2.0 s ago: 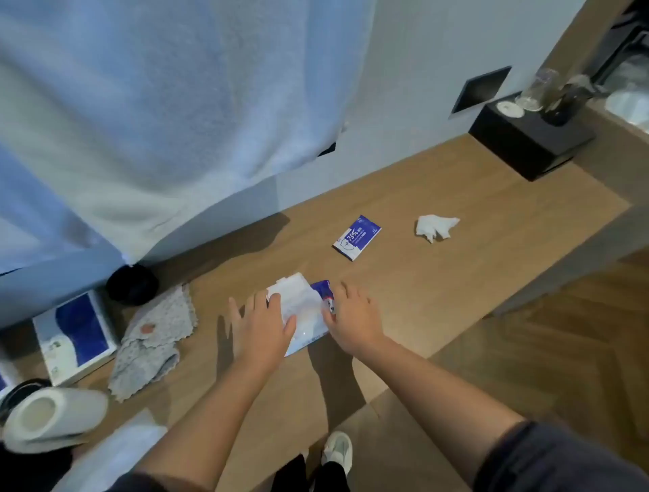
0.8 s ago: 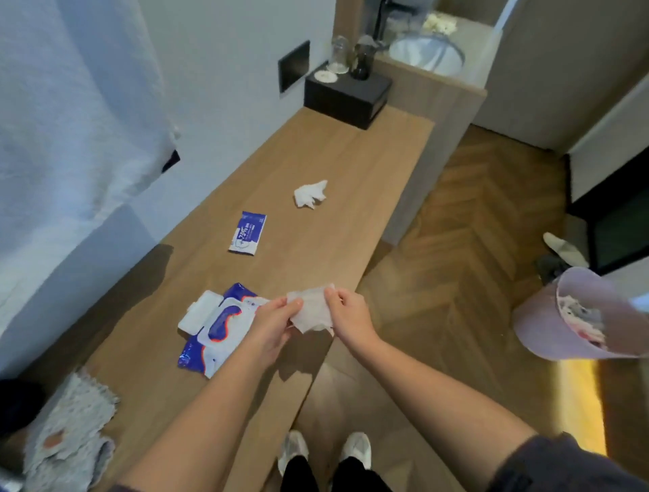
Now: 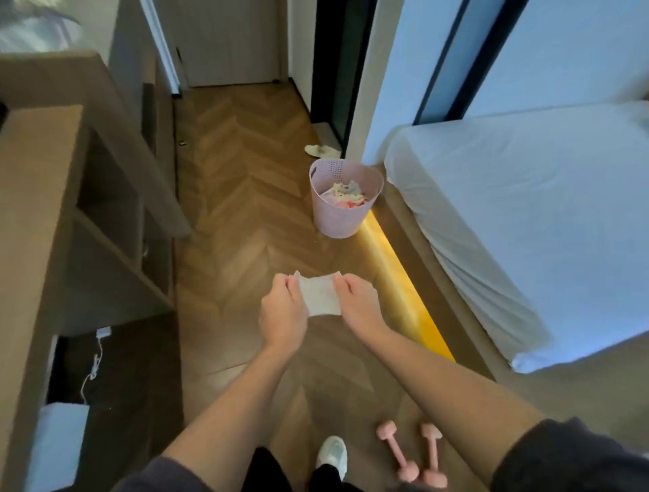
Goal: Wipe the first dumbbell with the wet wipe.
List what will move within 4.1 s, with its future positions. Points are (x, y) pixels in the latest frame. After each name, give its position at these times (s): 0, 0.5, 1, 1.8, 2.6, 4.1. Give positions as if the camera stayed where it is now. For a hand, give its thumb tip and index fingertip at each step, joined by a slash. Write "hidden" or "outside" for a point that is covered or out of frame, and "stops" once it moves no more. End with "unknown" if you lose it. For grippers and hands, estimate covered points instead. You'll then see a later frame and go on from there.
white wet wipe: (319, 294) (438, 276) (474, 237) (461, 233) (421, 389) (386, 430)
left hand: (290, 276)/(294, 289) (420, 250)/(417, 267) (466, 210)/(456, 223) (444, 223)/(445, 235) (407, 400)/(407, 406) (388, 454)/(399, 453)
right hand: (337, 274)/(334, 297) (455, 266)/(450, 286) (491, 234)/(478, 239) (462, 220)/(454, 228) (422, 381)/(421, 386) (386, 422)/(384, 425)

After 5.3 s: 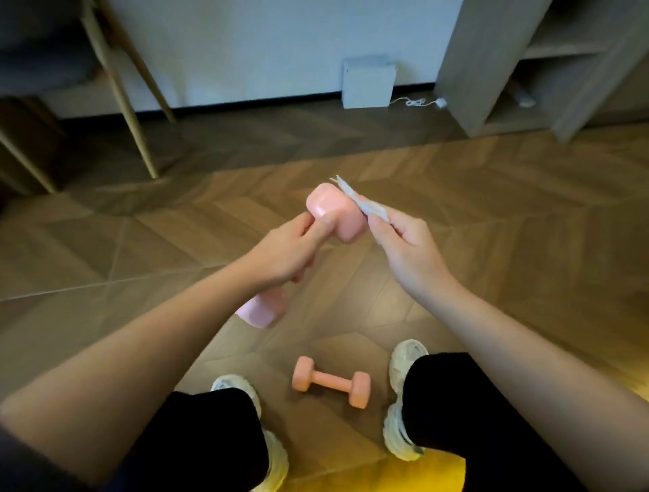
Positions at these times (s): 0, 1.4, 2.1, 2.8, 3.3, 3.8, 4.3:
white wet wipe: (359, 200) (342, 220) (345, 220) (346, 226) (358, 227) (351, 222) (346, 221)
pink dumbbell: (298, 258) (300, 264) (303, 275) (305, 274) (302, 259) (301, 265) (296, 270)
left hand: (334, 212)/(329, 238) (341, 253)/(334, 254) (335, 248)/(327, 259) (334, 240)/(330, 257) (334, 236)/(325, 249) (342, 259)/(335, 253) (344, 265)/(329, 259)
right hand: (371, 220)/(352, 203) (356, 234)/(332, 221) (358, 235)/(335, 234) (361, 239)/(342, 216) (367, 230)/(349, 245) (365, 235)/(343, 226) (360, 231)/(338, 228)

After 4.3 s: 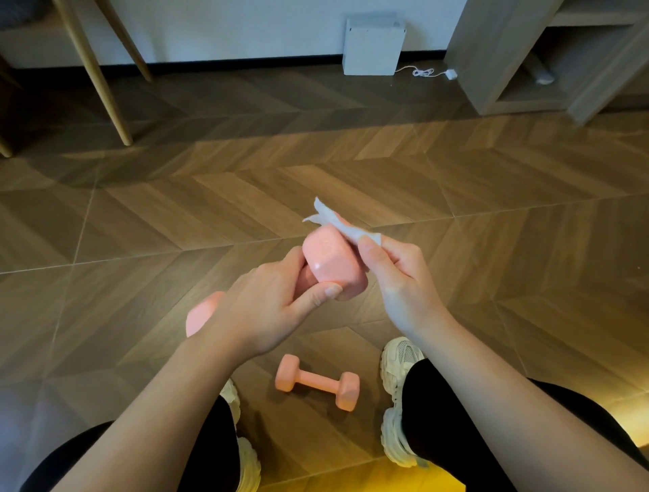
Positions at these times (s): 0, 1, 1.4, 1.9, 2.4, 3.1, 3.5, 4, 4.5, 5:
white wet wipe: (342, 222) (341, 216) (330, 239) (325, 231) (361, 275) (301, 244) (302, 263) (294, 272) (295, 267) (298, 264)
pink dumbbell: (274, 289) (279, 292) (265, 297) (264, 290) (293, 267) (225, 254) (227, 255) (225, 255) (224, 253) (230, 249)
left hand: (337, 284)/(318, 266) (336, 276)/(326, 270) (329, 272)/(306, 270) (330, 300)/(312, 266) (306, 252)/(289, 285) (215, 210)/(204, 233) (225, 213)/(210, 236) (226, 212)/(206, 240) (221, 212)/(205, 237) (228, 209)/(211, 236)
right hand: (359, 238)/(331, 230) (363, 238)/(334, 225) (348, 255)/(324, 268) (336, 250)/(312, 246) (346, 251)/(348, 256) (285, 271)/(290, 230) (344, 215)/(318, 202) (282, 264)/(273, 263) (278, 255)/(278, 249) (282, 255)/(288, 242)

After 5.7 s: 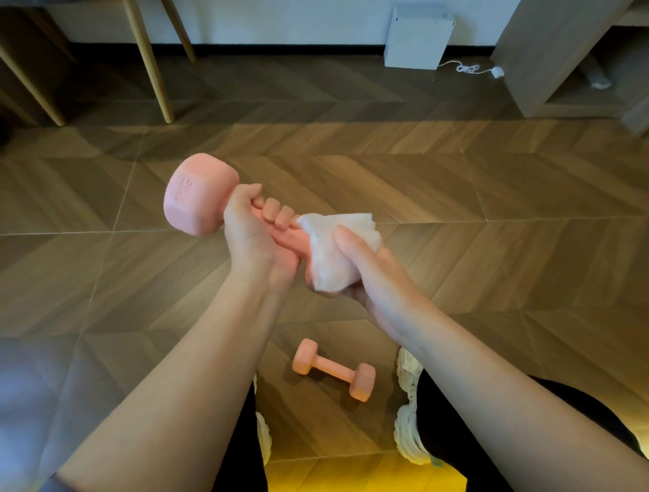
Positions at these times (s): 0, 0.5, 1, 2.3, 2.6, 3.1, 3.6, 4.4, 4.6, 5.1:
white wet wipe: (338, 250) (337, 249) (340, 254) (351, 239) (340, 253) (349, 241) (351, 243) (344, 266) (344, 251) (341, 256)
left hand: (266, 188)/(254, 211) (259, 194)/(252, 215) (260, 194)/(253, 213) (270, 191)/(262, 207) (265, 188)/(262, 211) (275, 189)/(265, 208) (275, 190)/(265, 209) (275, 194)/(264, 211) (281, 192)/(269, 212) (268, 185)/(263, 210)
right hand: (329, 234)/(320, 226) (329, 231)/(324, 229) (349, 238)/(324, 226) (342, 228)/(323, 231) (322, 247)/(323, 229) (335, 231)/(326, 233) (333, 230)/(326, 231) (327, 274)/(330, 228) (331, 238)/(324, 230) (322, 255)/(336, 214)

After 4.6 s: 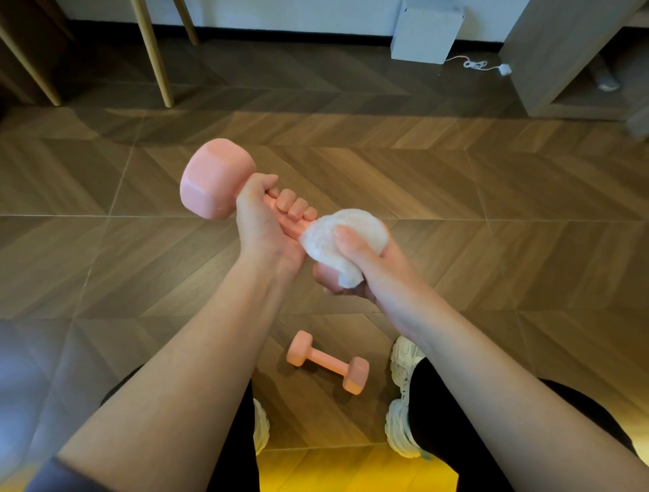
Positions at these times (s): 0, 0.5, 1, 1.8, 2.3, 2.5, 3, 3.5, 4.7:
white wet wipe: (344, 243) (341, 248) (357, 237) (348, 251) (341, 249) (366, 235) (364, 237) (369, 239) (351, 242)
left hand: (281, 182)/(269, 201) (269, 173)/(263, 199) (280, 175)/(273, 197) (280, 179)/(272, 201) (278, 178)/(270, 201) (273, 177)/(266, 198) (280, 181)/(270, 199) (285, 179)/(272, 197) (288, 177)/(280, 195)
right hand: (332, 229)/(325, 222) (321, 247)/(338, 206) (339, 219)/(325, 236) (329, 245)/(336, 219) (323, 238)/(337, 217) (350, 221)/(335, 220) (348, 224)/(333, 223) (352, 230)/(319, 241) (333, 233)/(327, 225)

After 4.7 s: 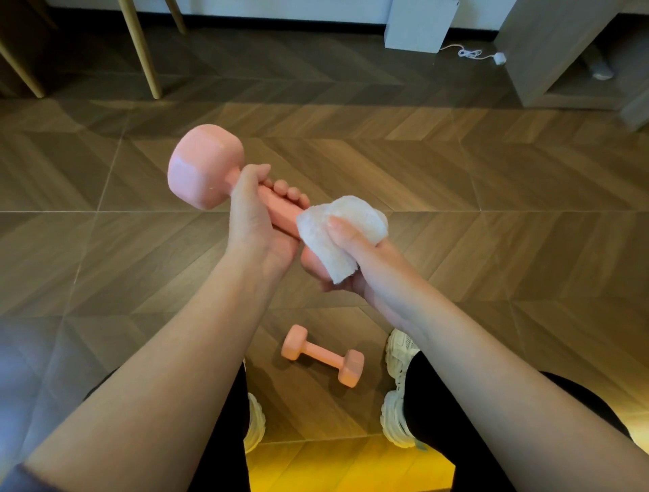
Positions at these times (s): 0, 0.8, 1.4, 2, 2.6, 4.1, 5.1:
white wet wipe: (342, 234) (344, 232) (340, 236) (333, 236) (345, 236) (331, 254) (348, 245)
pink dumbbell: (270, 205) (257, 205) (267, 206) (265, 208) (273, 211) (262, 218) (259, 216)
left hand: (277, 168)/(268, 186) (258, 167)/(248, 188) (273, 170)/(261, 190) (266, 174)/(252, 191) (282, 172)/(268, 192) (259, 177)/(250, 198) (260, 177)/(250, 197)
right hand: (323, 224)/(317, 217) (330, 226)/(316, 208) (318, 231)/(315, 219) (320, 220)/(320, 210) (326, 221)/(330, 210) (311, 256)/(320, 216) (331, 236)/(306, 237)

